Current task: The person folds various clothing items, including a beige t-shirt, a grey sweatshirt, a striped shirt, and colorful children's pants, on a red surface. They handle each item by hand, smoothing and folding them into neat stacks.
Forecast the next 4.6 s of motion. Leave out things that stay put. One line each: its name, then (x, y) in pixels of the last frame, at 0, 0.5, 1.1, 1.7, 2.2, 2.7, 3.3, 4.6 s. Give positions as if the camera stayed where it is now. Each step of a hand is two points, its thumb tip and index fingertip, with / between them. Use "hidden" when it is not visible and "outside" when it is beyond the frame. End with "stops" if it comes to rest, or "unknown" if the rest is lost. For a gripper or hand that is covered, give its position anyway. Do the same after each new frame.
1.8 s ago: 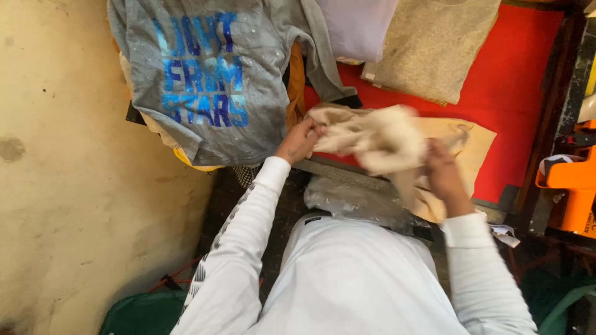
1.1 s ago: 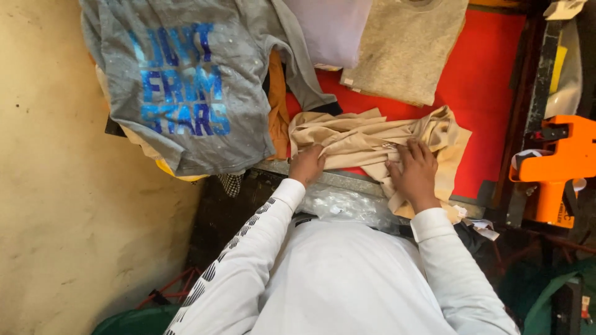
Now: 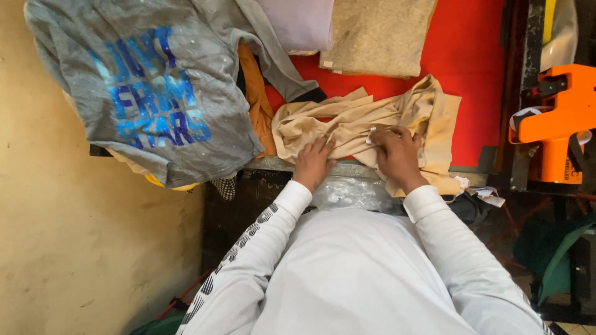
beige sweatshirt with black lettering: (372, 128) (362, 132) (363, 134) (361, 134) (362, 133) (365, 135) (359, 139) (365, 150)
left hand: (334, 162)/(334, 143) (349, 157)/(355, 145) (352, 158)/(353, 147) (350, 157)/(352, 147) (350, 157)/(354, 140) (350, 158)/(349, 143) (330, 153)/(326, 147) (318, 170)/(314, 144)
right hand: (376, 149)/(372, 141) (358, 155)/(361, 147) (365, 161)/(367, 160) (367, 165)/(368, 161) (367, 162)/(364, 146) (372, 151)/(373, 138) (384, 138)/(380, 127) (416, 133)/(417, 123)

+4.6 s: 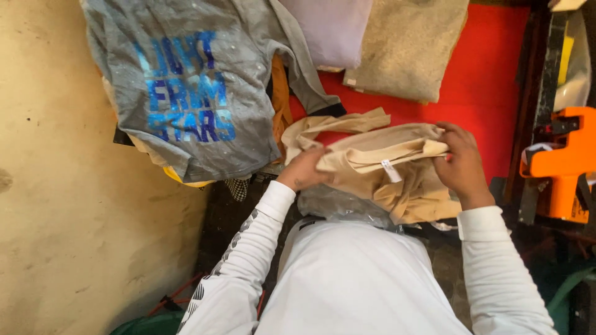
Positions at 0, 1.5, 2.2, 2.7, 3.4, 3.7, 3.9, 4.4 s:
beige sweatshirt with black lettering: (382, 163) (183, 65) (191, 77) stops
plain light grey sweatshirt: (408, 48) (408, 48) (408, 38) (408, 136) stops
left hand: (334, 178)/(332, 153) (205, 80)/(174, 57) (342, 183)/(344, 172) (361, 169)/(353, 163) (359, 165)/(354, 162) (357, 169)/(353, 165) (349, 169)/(345, 165) (361, 170)/(359, 151)
right hand: (433, 152)/(435, 143) (255, 122)/(240, 92) (409, 88)/(408, 83) (405, 193)/(400, 184) (365, 186)/(363, 182) (370, 187)/(368, 187) (380, 192)/(378, 189) (472, 208)/(472, 205)

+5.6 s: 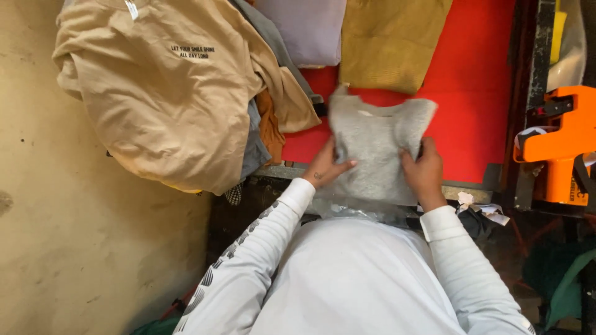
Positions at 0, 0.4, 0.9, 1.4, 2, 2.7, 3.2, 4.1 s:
plain light grey sweatshirt: (377, 149) (387, 137) (376, 152) (386, 162) (358, 154) (337, 150) (358, 134) (356, 143)
left hand: (360, 162)/(339, 132) (363, 144)/(357, 141) (344, 159)/(344, 159) (310, 144)/(299, 155) (341, 180)/(345, 148) (344, 190)/(339, 186) (337, 176)/(323, 139) (342, 177)/(320, 137)
right hand: (400, 153)/(415, 146) (344, 205)/(341, 190) (399, 158)/(413, 145) (458, 106)/(467, 81) (415, 159)/(417, 150) (372, 200)/(380, 193) (387, 148)/(379, 133) (390, 163)/(378, 145)

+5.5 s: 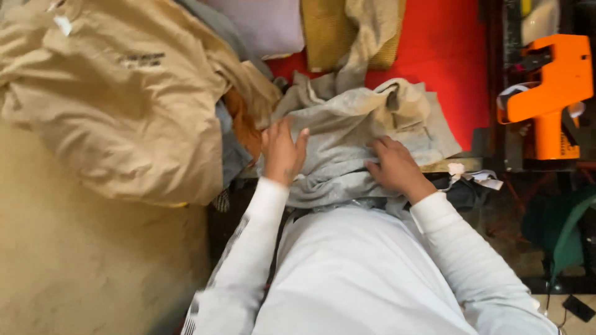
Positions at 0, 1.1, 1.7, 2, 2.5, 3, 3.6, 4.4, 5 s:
plain light grey sweatshirt: (354, 135) (369, 122) (373, 112) (372, 110) (356, 113) (340, 87) (336, 128) (336, 147) (347, 136)
left hand: (306, 132)/(290, 120) (315, 126)/(316, 121) (336, 140)/(331, 131) (337, 142)/(339, 142) (272, 99)/(279, 98) (284, 139)/(272, 118) (337, 165)/(329, 143) (332, 144)/(339, 129) (310, 141)/(322, 128)
right hand: (367, 164)/(371, 144) (359, 129)/(358, 126) (352, 146)/(365, 130) (350, 151)/(361, 135) (407, 109)/(393, 74) (391, 82)/(397, 66) (399, 127)/(392, 111) (391, 156)/(382, 150) (405, 123)/(411, 112)

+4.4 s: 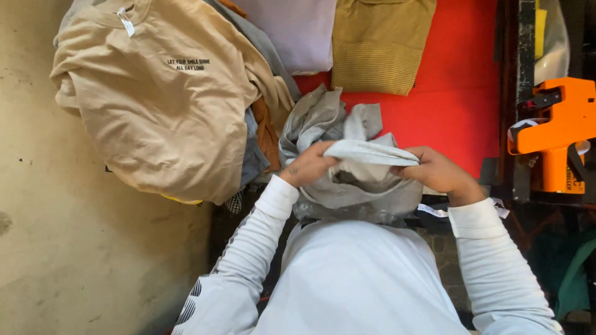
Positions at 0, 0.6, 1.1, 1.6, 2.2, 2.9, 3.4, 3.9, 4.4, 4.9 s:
plain light grey sweatshirt: (349, 163) (360, 154) (357, 150) (388, 134) (364, 155) (365, 170) stops
left hand: (345, 160)/(353, 147) (325, 155)/(336, 145) (358, 180)/(357, 149) (373, 165)/(365, 165) (358, 125)/(357, 132) (345, 142)/(352, 145) (343, 125)/(350, 139) (369, 153)/(365, 149) (360, 151)/(365, 157) (345, 146)/(351, 134)
right hand: (400, 175)/(392, 169) (415, 146)/(421, 135) (365, 182)/(370, 181) (397, 173)/(403, 174) (356, 171)/(392, 148) (394, 152)/(396, 157) (398, 135)/(397, 154) (387, 144)/(381, 162) (367, 165)/(367, 148) (374, 166)/(374, 158)

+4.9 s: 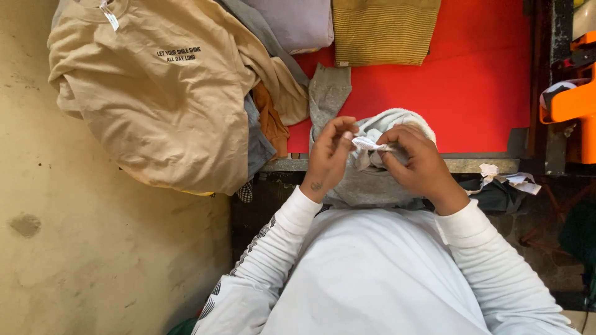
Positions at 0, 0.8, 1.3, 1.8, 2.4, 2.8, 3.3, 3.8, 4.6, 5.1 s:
plain light grey sweatshirt: (372, 156) (377, 153) (382, 152) (386, 151) (383, 156) (378, 163) (405, 122) (356, 137) (358, 161) (245, 209)
left hand: (348, 133)/(354, 119) (379, 169)/(368, 123) (384, 156)/(386, 151) (387, 159)/(388, 153) (391, 168)/(381, 124) (379, 178)/(368, 128) (342, 153)/(346, 142) (302, 137)/(308, 122) (222, 168)/(237, 144) (135, 240)/(154, 205)
right hand: (381, 151)/(381, 143) (390, 147)/(383, 149) (409, 164)/(404, 172) (417, 163)/(408, 159) (422, 163)/(415, 133) (407, 159)/(407, 150) (440, 110)/(472, 116) (417, 138)/(418, 137) (569, 88)/(544, 53) (346, 195)/(329, 165)

